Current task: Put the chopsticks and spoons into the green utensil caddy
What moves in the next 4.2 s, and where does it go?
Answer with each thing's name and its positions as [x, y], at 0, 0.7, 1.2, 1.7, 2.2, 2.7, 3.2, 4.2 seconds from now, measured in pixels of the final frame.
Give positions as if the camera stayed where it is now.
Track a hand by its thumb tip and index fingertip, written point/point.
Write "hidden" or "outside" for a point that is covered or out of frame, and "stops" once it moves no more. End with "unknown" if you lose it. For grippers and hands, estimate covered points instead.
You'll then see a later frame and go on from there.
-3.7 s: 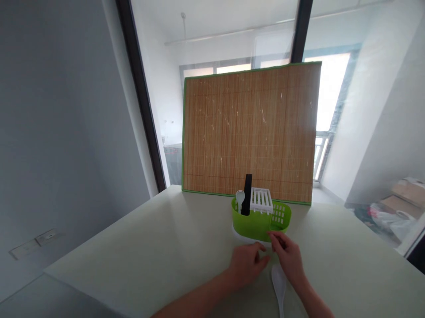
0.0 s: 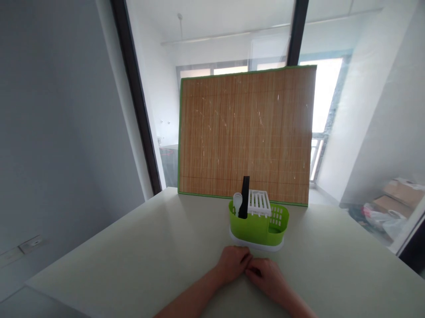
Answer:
green utensil caddy: [258, 224] [258, 224] [257, 223] [257, 222] [279, 219] [318, 217] [322, 216] [330, 211]
right hand: [250, 271]/[249, 277] [251, 262]/[250, 268] [272, 235]/[271, 228] [268, 233]/[272, 235] [295, 229]/[297, 231] [335, 227]/[337, 229] unknown

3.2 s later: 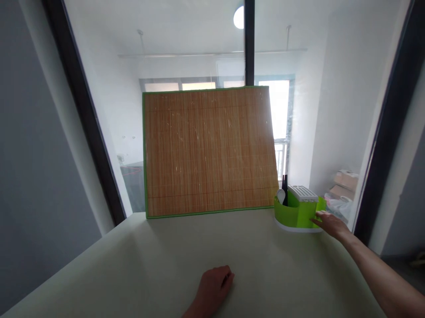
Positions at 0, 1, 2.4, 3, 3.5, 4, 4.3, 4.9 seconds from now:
green utensil caddy: [293, 215] [298, 210] [298, 210] [299, 211] [299, 211] [288, 217] [266, 227] [236, 240]
left hand: [231, 275]/[228, 283] [227, 281]/[228, 285] [233, 275]/[228, 283] [232, 275]/[228, 283] [232, 274]/[228, 283] [232, 271]/[228, 281] [228, 264]/[225, 275] [230, 273]/[229, 280]

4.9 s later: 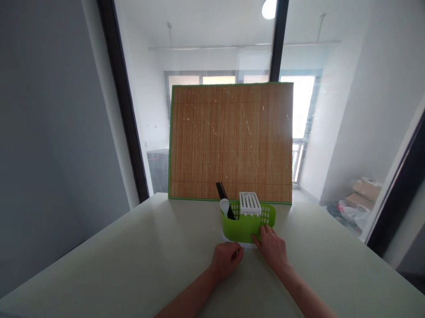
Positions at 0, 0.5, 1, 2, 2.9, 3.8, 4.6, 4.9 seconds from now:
bunch of white spoons: [225, 207] [225, 207] [226, 207] [166, 229] [125, 271] [124, 265] stops
bunch of black chopsticks: [225, 200] [225, 200] [225, 200] [225, 200] [225, 200] [233, 209] [235, 200] [240, 201]
left hand: [241, 249]/[239, 255] [229, 232]/[226, 232] [231, 206]/[226, 205] [181, 208]/[180, 205] [145, 245]/[144, 235] [237, 222]/[229, 198] [231, 196]/[230, 205] [238, 198]/[235, 205]
right hand: [256, 234]/[260, 234] [259, 238]/[261, 228] [261, 238]/[261, 230] [252, 247]/[249, 245] [248, 253]/[244, 251] [247, 255]/[243, 254] [247, 255]/[243, 257] [246, 255]/[243, 258]

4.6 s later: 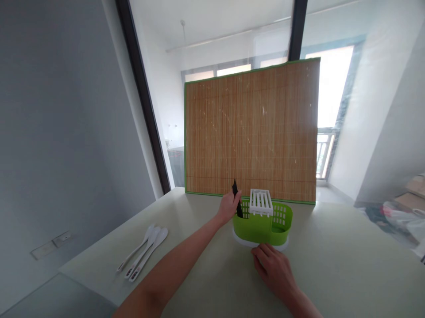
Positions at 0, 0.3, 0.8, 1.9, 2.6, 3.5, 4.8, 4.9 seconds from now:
green utensil caddy: [262, 223] [262, 223] [262, 223] [262, 223] [262, 223] [262, 223] [179, 199] [173, 198]
bunch of black chopsticks: [238, 200] [244, 200] [241, 194] [131, 236] [127, 245] [113, 255] stops
left hand: [241, 192]/[241, 201] [249, 195]/[246, 202] [244, 191]/[245, 199] [147, 226]/[141, 235] [147, 231]/[143, 232] [262, 241]/[265, 230] [185, 206]/[183, 208] [179, 206]/[176, 207]
right hand: [257, 256]/[253, 257] [257, 255]/[253, 258] [256, 256]/[252, 257] [254, 261]/[251, 261] [255, 260]/[251, 261] [248, 275]/[245, 277] stops

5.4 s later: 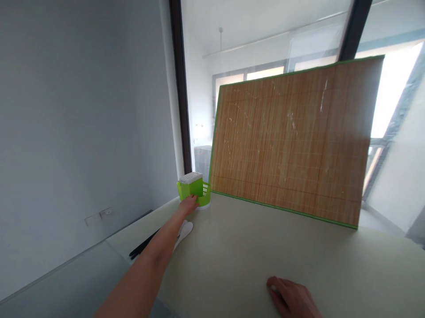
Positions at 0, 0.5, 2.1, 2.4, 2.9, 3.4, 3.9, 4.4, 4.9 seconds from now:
bunch of white spoons: [184, 232] [184, 232] [184, 232] [184, 232] [184, 232] [184, 232] [175, 241] [256, 265] [292, 289]
left hand: [198, 203]/[197, 198] [208, 206]/[207, 195] [276, 278]/[276, 262] [276, 277]/[276, 261] [277, 276]/[277, 261] [192, 244]/[191, 225] [168, 244]/[171, 238] [240, 270]/[245, 258] [283, 302]/[285, 282]

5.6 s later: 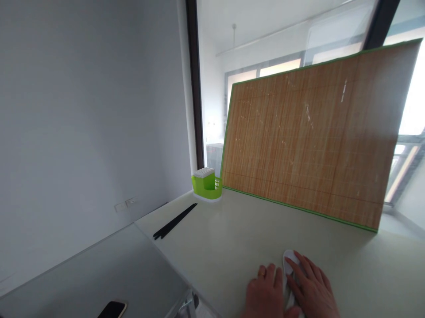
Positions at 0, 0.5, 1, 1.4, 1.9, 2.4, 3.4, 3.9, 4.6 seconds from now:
green utensil caddy: [207, 185] [207, 185] [207, 185] [207, 185] [207, 185] [207, 185] [207, 185] [224, 193] [250, 206]
bunch of black chopsticks: [175, 222] [175, 220] [180, 223] [213, 249] [262, 280] [267, 283] stops
left hand: [298, 311]/[281, 268] [185, 219]/[179, 215] [186, 224]/[183, 223] [217, 250]/[213, 244] [260, 300]/[257, 284] [264, 307]/[256, 274] [251, 255]/[255, 235] unknown
right hand: [291, 277]/[287, 260] [285, 281]/[280, 269] [283, 286]/[281, 281] [282, 285]/[280, 280] [280, 285]/[278, 287] [278, 290]/[272, 275] [277, 291]/[272, 282] [279, 283]/[279, 286] [282, 282]/[281, 287]

